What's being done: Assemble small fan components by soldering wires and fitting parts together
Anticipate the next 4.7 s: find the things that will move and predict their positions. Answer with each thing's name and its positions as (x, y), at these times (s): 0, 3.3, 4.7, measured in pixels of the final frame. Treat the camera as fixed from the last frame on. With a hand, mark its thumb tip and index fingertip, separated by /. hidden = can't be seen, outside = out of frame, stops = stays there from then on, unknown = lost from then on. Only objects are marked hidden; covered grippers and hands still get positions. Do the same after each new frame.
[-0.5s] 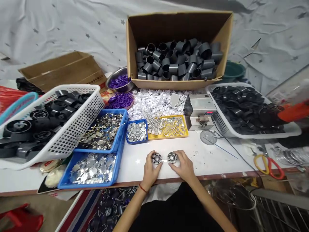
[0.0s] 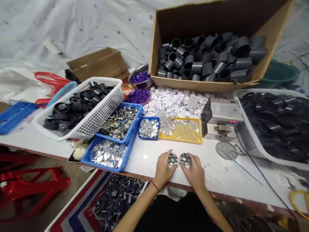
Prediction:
metal disc with wire: hidden (206, 170) (198, 168)
right hand: (181, 161)/(187, 153) (208, 168)/(207, 167) (194, 167)/(196, 167)

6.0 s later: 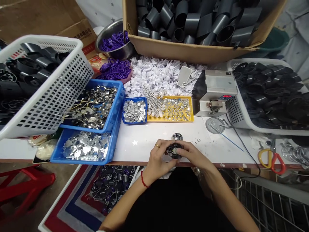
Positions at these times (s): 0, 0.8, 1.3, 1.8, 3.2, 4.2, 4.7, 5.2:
dark round plastic housing: (174, 151) (174, 151) (160, 144) (157, 142) stops
dark round plastic housing: (177, 137) (177, 137) (176, 141) (176, 139) (176, 139) (177, 140) (177, 142) (183, 146)
metal disc with wire: (175, 151) (174, 152) (161, 144) (158, 143) stops
metal disc with wire: hidden hidden hidden hidden (188, 151) (218, 143) (205, 140) (207, 141)
left hand: (176, 156)/(176, 141) (176, 159)/(177, 143) (160, 152)/(155, 134) (93, 108)/(93, 110) (180, 157)/(183, 154) (181, 144)/(178, 132) (185, 147)/(173, 138) (192, 154)/(181, 140)
right hand: (174, 150)/(170, 143) (173, 153)/(170, 149) (177, 149)/(175, 143) (183, 151)/(186, 140) (190, 148)/(184, 147) (218, 144)/(216, 140) (202, 143)/(206, 137) (206, 144)/(210, 138)

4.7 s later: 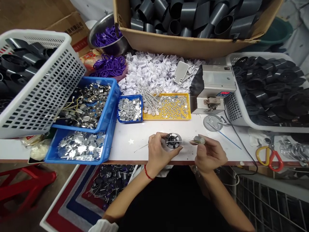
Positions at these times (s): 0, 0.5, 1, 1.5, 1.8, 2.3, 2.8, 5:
dark round plastic housing: (172, 141) (179, 145) (177, 144) (177, 143) (177, 144) (183, 149) (183, 154) (173, 134)
metal disc with wire: (200, 140) (202, 141) (200, 143) (179, 143) (179, 144) (183, 150) (182, 154) (173, 134)
left hand: (180, 147)/(168, 138) (187, 154)/(175, 140) (185, 152)/(172, 140) (178, 145)/(173, 138) (179, 149)/(173, 139) (185, 156)/(181, 141) (188, 166)/(183, 145) unknown
right hand: (197, 143)/(201, 137) (201, 144)/(205, 138) (197, 146)/(202, 139) (179, 146)/(179, 142) (180, 146)/(182, 143) (183, 151)/(177, 145) (180, 153)/(177, 150) (200, 90)/(209, 87)

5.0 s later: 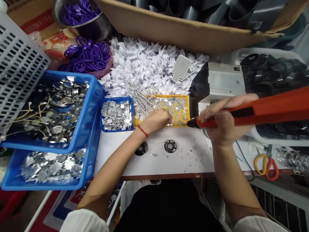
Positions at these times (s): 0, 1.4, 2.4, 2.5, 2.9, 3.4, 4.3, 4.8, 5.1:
orange electric screwdriver: (256, 111) (279, 135) (277, 139) (278, 139) (279, 141) (276, 141) (280, 144) (282, 145) (284, 146)
right hand: (219, 111)/(233, 107) (263, 134)/(275, 122) (257, 135)/(270, 125) (259, 139)/(272, 128) (263, 137)/(274, 126) (260, 139)/(272, 128) (264, 140)/(276, 130) (265, 140)/(276, 130) (268, 140)/(278, 130)

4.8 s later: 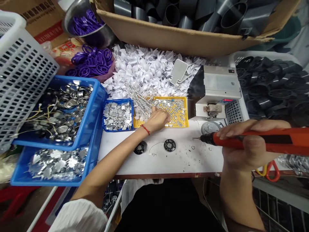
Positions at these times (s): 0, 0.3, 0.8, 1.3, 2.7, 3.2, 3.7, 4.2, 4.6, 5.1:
dark round plastic housing: (169, 145) (169, 145) (169, 145) (169, 146) (169, 146) (166, 150) (166, 150) (170, 147) stops
orange electric screwdriver: (263, 140) (265, 140) (257, 135) (203, 98) (201, 99) (239, 109) (221, 101) (232, 141) (222, 138) (219, 149)
left hand: (167, 118)/(166, 123) (166, 118)/(165, 124) (167, 118)/(166, 120) (176, 149)/(169, 139) (177, 151)/(166, 140) (178, 151)/(164, 133) (163, 126)/(161, 124) (175, 151)/(168, 142) stops
right hand: (248, 135)/(258, 126) (251, 136)/(260, 127) (241, 134)/(251, 123) (162, 106)/(175, 105) (164, 105)/(173, 103) (204, 104)/(211, 107) (187, 106)/(196, 107) (190, 151)/(203, 148) (185, 146)/(196, 144) (175, 153)/(188, 150)

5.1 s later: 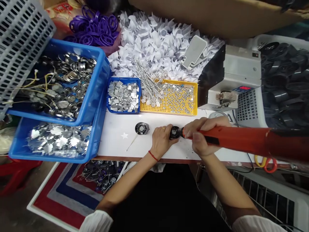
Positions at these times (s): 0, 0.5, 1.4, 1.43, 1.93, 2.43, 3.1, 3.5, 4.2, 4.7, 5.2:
dark round plastic housing: (141, 128) (141, 128) (162, 125) (163, 125) (164, 124) (164, 124) (165, 126) (160, 130) stops
metal disc with wire: (141, 128) (141, 128) (162, 125) (163, 125) (164, 124) (164, 124) hidden hidden (160, 130) stops
orange electric screwdriver: (227, 137) (265, 83) (184, 75) (185, 75) (205, 99) (194, 112) hidden hidden hidden hidden hidden
small white plastic piece: hidden hidden hidden hidden hidden hidden hidden hidden hidden (144, 49) (144, 130)
left hand: (177, 136)/(172, 128) (182, 139)/(173, 123) (165, 129)/(159, 119) (166, 129)/(159, 119) (170, 128)/(161, 120) (171, 128)/(161, 122) (167, 127)/(163, 116) (160, 124)/(159, 123) (160, 53)/(158, 53) (157, 58)/(153, 49) (153, 129)/(147, 126)
right hand: (188, 134)/(204, 130) (218, 85)/(222, 93) (164, 78)/(172, 84) (164, 78)/(172, 84) (184, 102)/(196, 103) (172, 112)/(184, 111) unknown

